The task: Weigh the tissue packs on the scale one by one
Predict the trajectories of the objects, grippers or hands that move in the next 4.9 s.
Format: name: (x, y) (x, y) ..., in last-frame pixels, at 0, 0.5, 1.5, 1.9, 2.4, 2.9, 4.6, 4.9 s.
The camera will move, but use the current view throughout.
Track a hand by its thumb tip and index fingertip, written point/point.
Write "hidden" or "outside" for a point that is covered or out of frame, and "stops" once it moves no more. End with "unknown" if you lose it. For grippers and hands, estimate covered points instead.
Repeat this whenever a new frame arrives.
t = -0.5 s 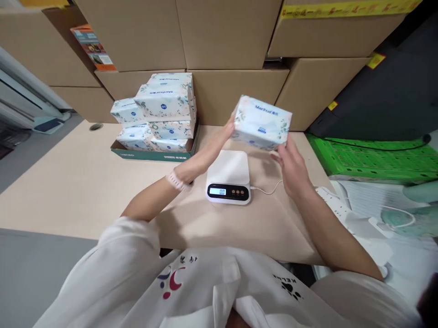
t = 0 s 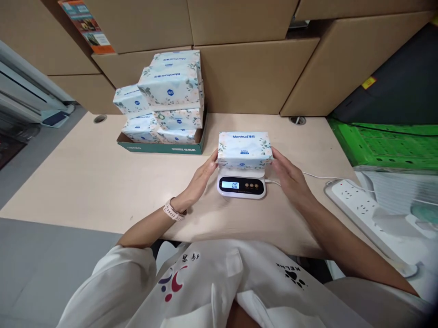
white floral tissue pack: (169, 87) (169, 87) (169, 87) (169, 87) (169, 87) (169, 87) hidden (246, 149)
white floral tissue pack: (245, 150) (142, 163) stops
left hand: (216, 159)/(223, 146) (200, 160)/(204, 158) (201, 161)/(204, 159) (200, 161)/(204, 159) (201, 161)/(204, 159) (211, 150)/(219, 148) unknown
right hand: (271, 160)/(268, 147) (318, 163)/(302, 156) (318, 162)/(293, 159) (318, 162)/(290, 161) (313, 162)/(289, 160) unknown

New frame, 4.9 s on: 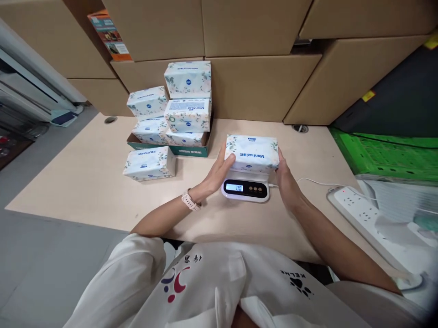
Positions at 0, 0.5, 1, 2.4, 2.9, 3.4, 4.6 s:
white floral tissue pack: (252, 153) (253, 156) (253, 156) (253, 156) (253, 156) (253, 156) (313, 146)
left hand: (235, 153)/(235, 141) (209, 159)/(217, 156) (210, 160)/(218, 159) (211, 160)/(221, 161) (212, 160)/(221, 161) (212, 160)/(221, 162) (279, 155)/(276, 138)
right hand: (280, 159)/(272, 145) (313, 163)/(292, 153) (306, 163)/(283, 159) (302, 163)/(280, 160) (302, 164)/(279, 162) (309, 162)/(289, 160) (287, 155)/(288, 144)

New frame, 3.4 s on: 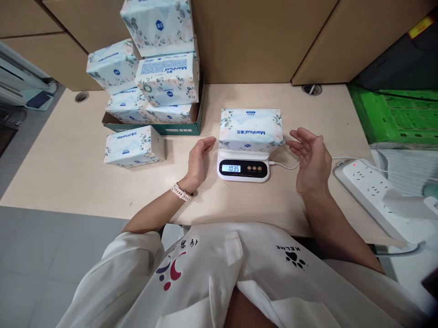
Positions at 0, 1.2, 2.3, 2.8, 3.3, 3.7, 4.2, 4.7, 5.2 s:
white floral tissue pack: (250, 130) (325, 112) (352, 94) stops
white floral tissue pack: (134, 147) (134, 147) (237, 129) (246, 129) stops
left hand: (203, 138)/(213, 140) (282, 127)/(280, 105) (224, 159)/(225, 107) (198, 118)/(202, 97) (194, 137)/(208, 128) (195, 138)/(209, 130) (196, 137)/(211, 130) (195, 137)/(213, 131) (195, 137)/(212, 139)
right hand: (320, 134)/(294, 132) (291, 126)/(294, 111) (296, 134)/(281, 117) (299, 138)/(285, 125) (292, 143)/(283, 129) (295, 142)/(284, 131) (288, 143)/(281, 131) (285, 144)/(282, 131) (283, 146)/(281, 131)

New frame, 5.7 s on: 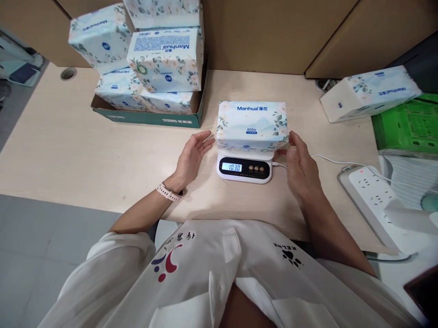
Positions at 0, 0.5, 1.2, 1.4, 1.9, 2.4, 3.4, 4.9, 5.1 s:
white floral tissue pack: (370, 93) (370, 93) (370, 93) (370, 93) (370, 93) (370, 93) (377, 108) (384, 110) (384, 110)
white floral tissue pack: (252, 126) (252, 126) (252, 126) (252, 126) (256, 127) (296, 105) (315, 97) (321, 98) (321, 98)
white floral tissue pack: (165, 59) (165, 59) (165, 59) (165, 59) (165, 59) (165, 59) (165, 59) (255, 124) (256, 123)
left hand: (194, 131)/(210, 135) (194, 131)/(211, 135) (200, 134)/(210, 134) (202, 137)/(204, 127) (250, 112)/(243, 81) (306, 102)/(298, 73) (304, 116)/(332, 73) (214, 130)/(218, 111) (204, 137)/(209, 121)
right hand: (289, 147)/(287, 131) (288, 147)/(286, 132) (285, 148)/(285, 132) (284, 149)/(284, 131) (298, 142)/(306, 123) (362, 125)/(379, 105) (399, 107)/(419, 100) (319, 128)/(292, 108) (323, 135)/(299, 119)

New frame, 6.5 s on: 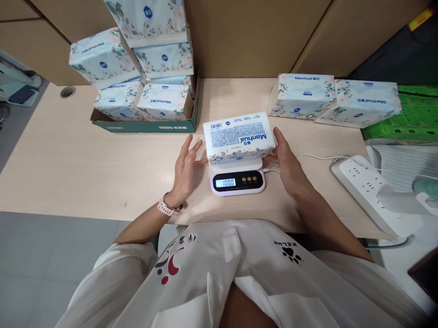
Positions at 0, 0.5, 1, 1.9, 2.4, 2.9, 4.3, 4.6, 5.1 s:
white floral tissue pack: (240, 138) (239, 138) (238, 138) (235, 137) (417, 19) (390, 68) (390, 73) stops
white floral tissue pack: (164, 100) (164, 100) (164, 100) (164, 100) (164, 100) (164, 100) (160, 104) (142, 79) (230, 139)

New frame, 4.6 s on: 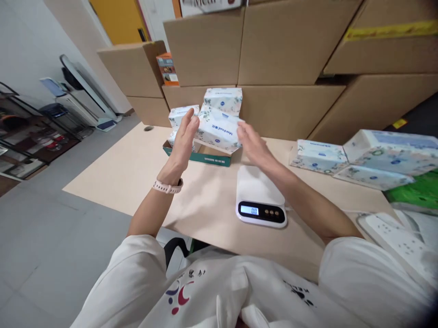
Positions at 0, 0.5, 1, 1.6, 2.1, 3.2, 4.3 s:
white floral tissue pack: (219, 129) (262, 174) stops
left hand: (193, 118)/(196, 107) (246, 177)/(236, 159) (218, 167)/(228, 164) (213, 167)/(230, 163) (215, 167)/(235, 166) (218, 167)/(239, 168) (234, 171)/(244, 166)
right hand: (238, 127)/(234, 122) (278, 176)/(273, 165) (335, 185)/(309, 172) (332, 185)/(291, 174) (342, 186)/(297, 173) (320, 187)/(287, 176) (291, 194)/(289, 172)

